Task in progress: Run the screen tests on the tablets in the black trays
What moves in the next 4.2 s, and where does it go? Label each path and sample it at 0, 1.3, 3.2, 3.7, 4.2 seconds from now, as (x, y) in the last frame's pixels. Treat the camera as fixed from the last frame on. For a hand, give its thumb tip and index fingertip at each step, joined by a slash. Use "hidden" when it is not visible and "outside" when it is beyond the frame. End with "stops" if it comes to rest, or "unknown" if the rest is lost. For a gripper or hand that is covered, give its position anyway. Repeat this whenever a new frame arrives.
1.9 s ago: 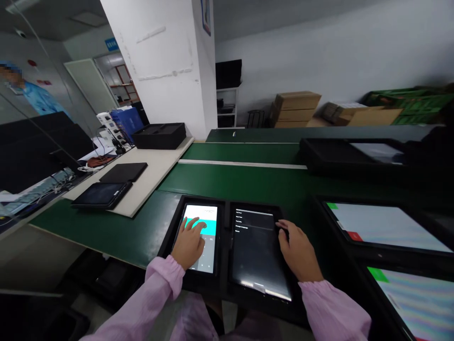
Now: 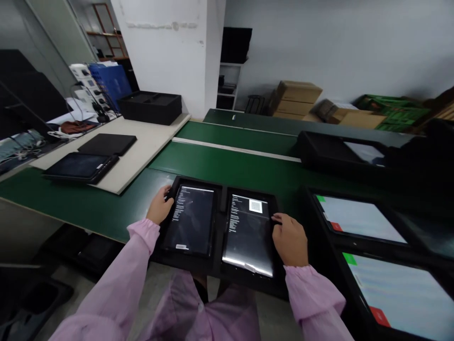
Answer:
black tray with two tablets: (220, 227) (220, 227) (225, 217) (392, 225) hidden
left hand: (172, 198)/(172, 185) (178, 205)/(186, 194) unknown
right hand: (281, 226)/(274, 217) (263, 222)/(262, 209) (291, 223)/(288, 225) outside unknown

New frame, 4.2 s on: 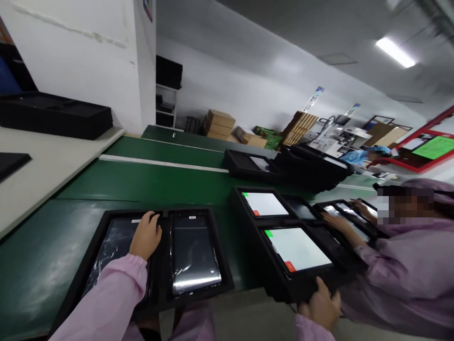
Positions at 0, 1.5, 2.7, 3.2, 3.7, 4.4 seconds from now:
black tray with two tablets: (162, 258) (171, 254) (184, 212) (190, 207) (179, 244) (179, 247)
left hand: (158, 225)/(159, 214) (152, 215)/(142, 214) unknown

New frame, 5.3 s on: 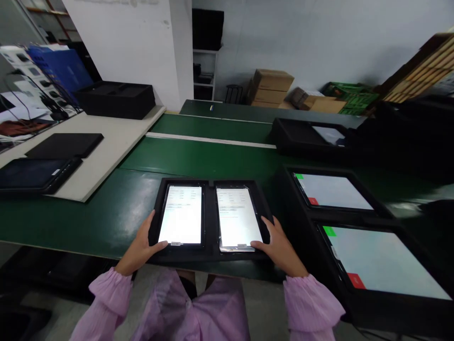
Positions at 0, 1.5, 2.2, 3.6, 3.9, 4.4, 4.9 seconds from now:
left hand: (166, 237)/(152, 212) (187, 247)/(179, 225) (191, 243)/(189, 222) (175, 217)/(184, 207) (176, 221)/(186, 208) (178, 223)/(192, 210) (157, 229)/(166, 213)
right hand: (254, 239)/(262, 218) (257, 227)/(262, 224) (257, 227)/(261, 223) (201, 216)/(196, 206) (203, 216)/(199, 206) (198, 216)/(196, 205) (199, 221)/(195, 212)

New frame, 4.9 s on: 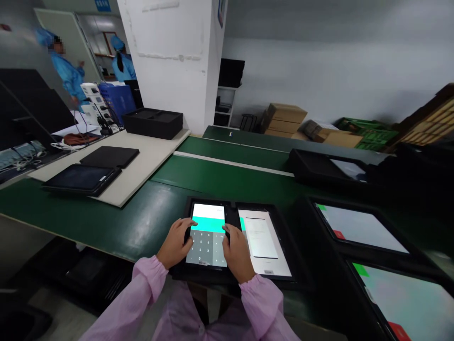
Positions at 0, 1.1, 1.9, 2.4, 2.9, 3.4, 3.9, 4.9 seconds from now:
left hand: (188, 237)/(197, 224) (184, 241)/(185, 223) (189, 222)/(194, 210) (188, 220)/(190, 206) (190, 222)/(186, 207) (223, 256)/(234, 237) (190, 217)/(193, 204) (189, 222)/(198, 215)
right hand: (227, 236)/(223, 226) (218, 236)/(213, 226) (276, 245)/(278, 238) stops

